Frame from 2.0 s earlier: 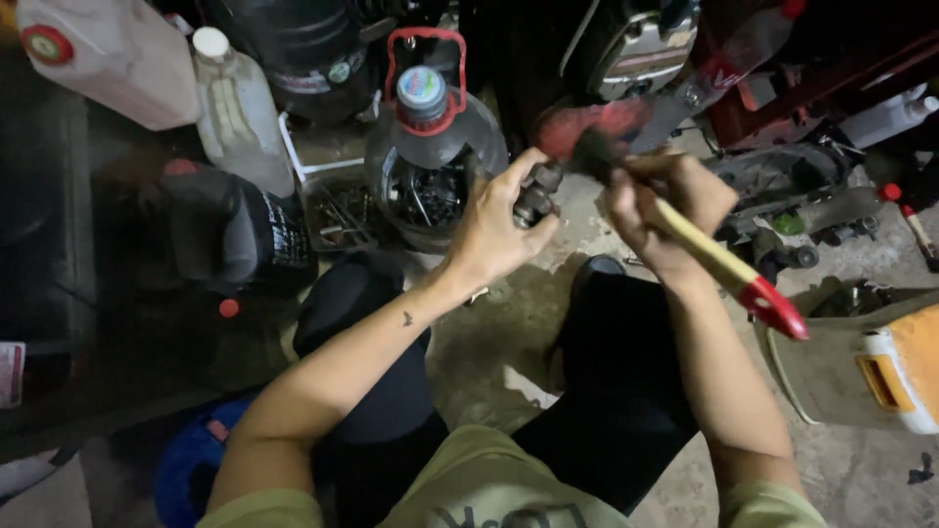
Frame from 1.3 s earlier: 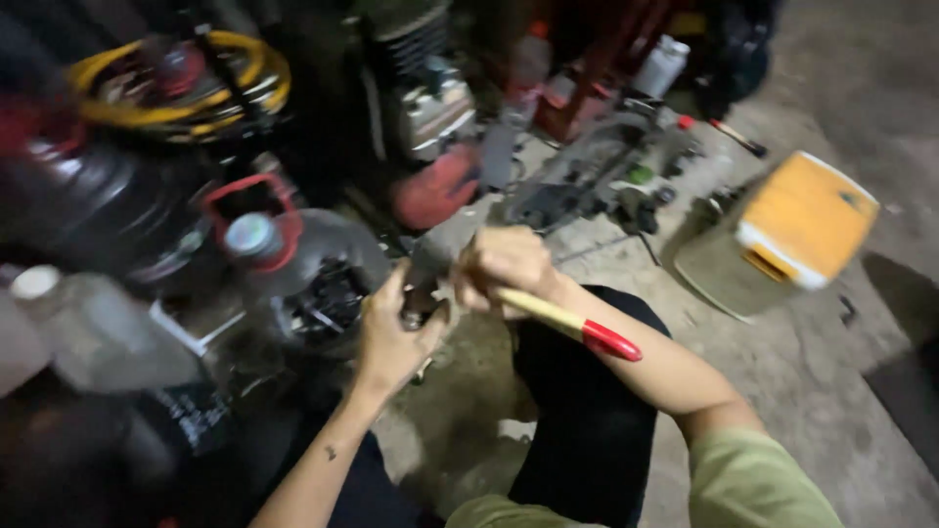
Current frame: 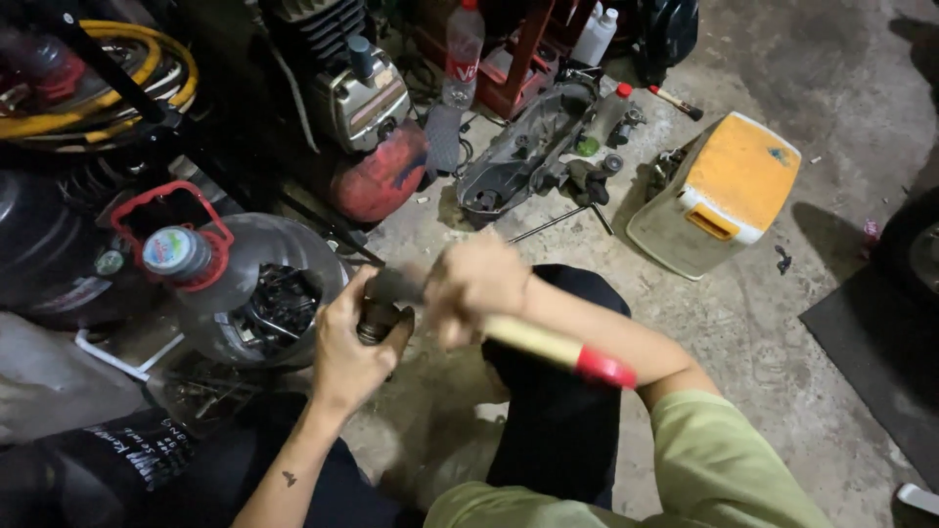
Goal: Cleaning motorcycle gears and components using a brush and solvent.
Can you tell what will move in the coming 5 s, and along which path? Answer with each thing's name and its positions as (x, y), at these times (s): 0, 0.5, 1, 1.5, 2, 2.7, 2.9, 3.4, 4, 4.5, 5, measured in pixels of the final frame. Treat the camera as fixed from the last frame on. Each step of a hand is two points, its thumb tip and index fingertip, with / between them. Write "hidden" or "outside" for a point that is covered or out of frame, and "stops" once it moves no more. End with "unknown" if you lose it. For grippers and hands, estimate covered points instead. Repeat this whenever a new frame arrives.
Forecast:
paintbrush with red-tipped wooden handle: (502, 329) (463, 347) (436, 294) (452, 316) (436, 365) (456, 352) (459, 301) (484, 313) (448, 298) (484, 260) (517, 241)
small metal camshaft: (377, 317) (372, 297) (330, 312) (331, 316) (344, 294) (343, 299) (339, 308) (346, 310) (346, 293) (338, 287) (331, 296)
left hand: (411, 320)/(399, 286) (402, 319)/(390, 287) (367, 306)/(346, 283) (366, 319)/(351, 289) (378, 309)/(360, 285) (371, 319)/(361, 282) (371, 309)/(359, 277) (384, 315)/(368, 285) (392, 301)/(366, 273) (372, 290)/(351, 280) (355, 287)/(341, 290)
right hand: (441, 325)/(467, 302) (398, 342)/(412, 327) (361, 287)/(377, 282) (374, 306)/(393, 306) (374, 360)/(393, 340) (382, 341)/(396, 331) (385, 294)/(397, 290) (396, 297)/(407, 295) (370, 298)/(399, 296) (412, 243)/(426, 237) (440, 228)/(465, 203)

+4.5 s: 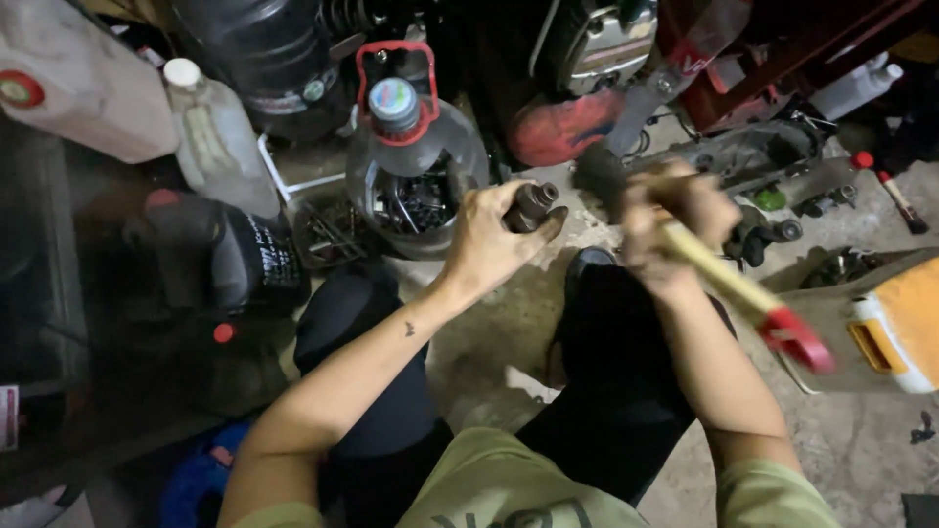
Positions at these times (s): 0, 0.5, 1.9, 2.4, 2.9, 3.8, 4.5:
paintbrush with red-tipped wooden handle: (695, 254) (736, 253) (669, 236) (715, 210) (729, 244) (671, 243) (708, 216)
small metal camshaft: (530, 207) (522, 211) (511, 209) (516, 212) (520, 202) (518, 209) (502, 187)
left hand: (557, 226)/(545, 207) (547, 215)/(534, 212) (523, 188)/(521, 186) (527, 187)/(522, 198) (515, 193)/(517, 188) (519, 207)/(528, 182) (527, 175)/(521, 159)
right hand: (636, 202)/(644, 203) (653, 202)/(709, 190) (583, 195)/(594, 202) (627, 161)/(635, 172) (623, 173)/(634, 179) (587, 189)/(600, 197) (638, 159)/(647, 154)

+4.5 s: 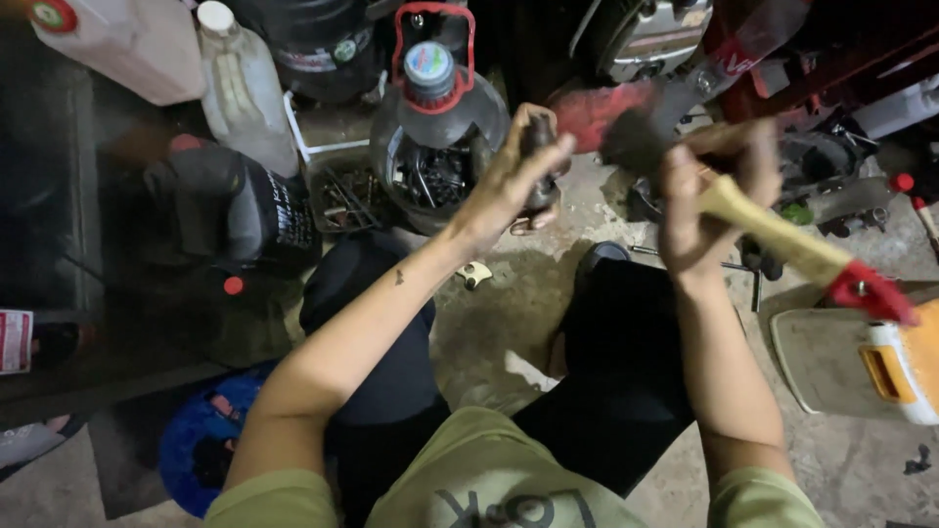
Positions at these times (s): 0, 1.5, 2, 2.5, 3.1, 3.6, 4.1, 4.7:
paintbrush with red-tipped wooden handle: (748, 216) (579, 308) (603, 277) (653, 231) (623, 274) (609, 243) (618, 241) (604, 225)
small metal camshaft: (537, 164) (519, 181) (523, 189) (519, 190) (520, 175) (513, 181) stops
left hand: (566, 153)/(560, 138) (478, 113)/(554, 172) (520, 112)/(571, 175) (488, 105)/(567, 188) (534, 135)/(547, 156) (518, 139)/(518, 147) stops
right hand: (683, 148)/(692, 145) (531, 247)/(548, 244) (550, 236)/(574, 244) (595, 185)/(607, 206) (566, 229)/(570, 220) (547, 200)/(554, 202) (546, 196)/(554, 192) (525, 192)/(530, 183)

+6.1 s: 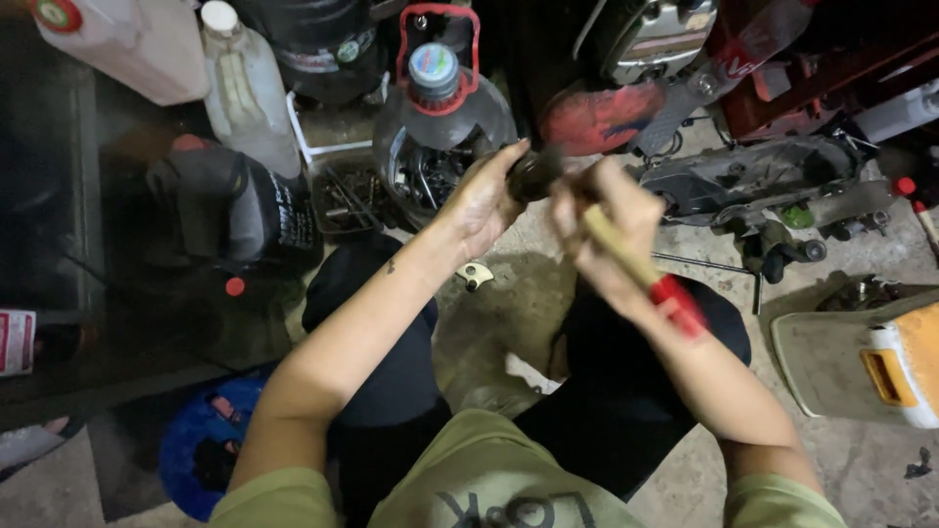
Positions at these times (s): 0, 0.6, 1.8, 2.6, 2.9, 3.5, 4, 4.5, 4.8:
paintbrush with red-tipped wooden handle: (607, 235) (571, 267) (620, 249) (612, 276) (713, 212) (601, 262) (717, 208) (734, 196) (711, 176)
left hand: (533, 138)/(536, 149) (525, 135)/(533, 149) (527, 132)/(536, 146) (530, 134)/(538, 149) (537, 132)/(543, 147) (555, 129)/(563, 145) (568, 175)/(548, 138) (565, 224)/(547, 164) (577, 233)/(563, 161)
right hand: (561, 184)/(570, 193) (527, 238)/(531, 233) (562, 197)/(568, 192) (546, 227)/(557, 226) (636, 145)/(648, 150) (540, 213)/(553, 216) (648, 150)/(661, 153) (632, 157)/(644, 160) (603, 167)/(615, 167)

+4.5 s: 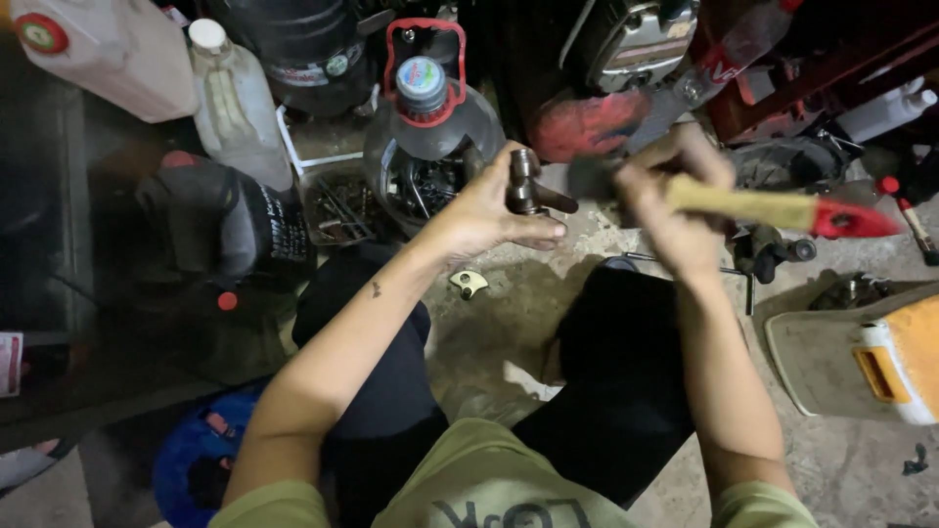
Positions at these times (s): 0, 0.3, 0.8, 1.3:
paintbrush with red-tipped wooden handle: (719, 201) (696, 182) (739, 177) (725, 199)
left hand: (555, 232)/(535, 173) (567, 241)/(551, 170) (583, 246)/(565, 176) (562, 255)/(554, 185)
right hand: (618, 165)/(630, 167) (590, 175)/(602, 175) (628, 158)/(640, 152) (607, 203)/(620, 188)

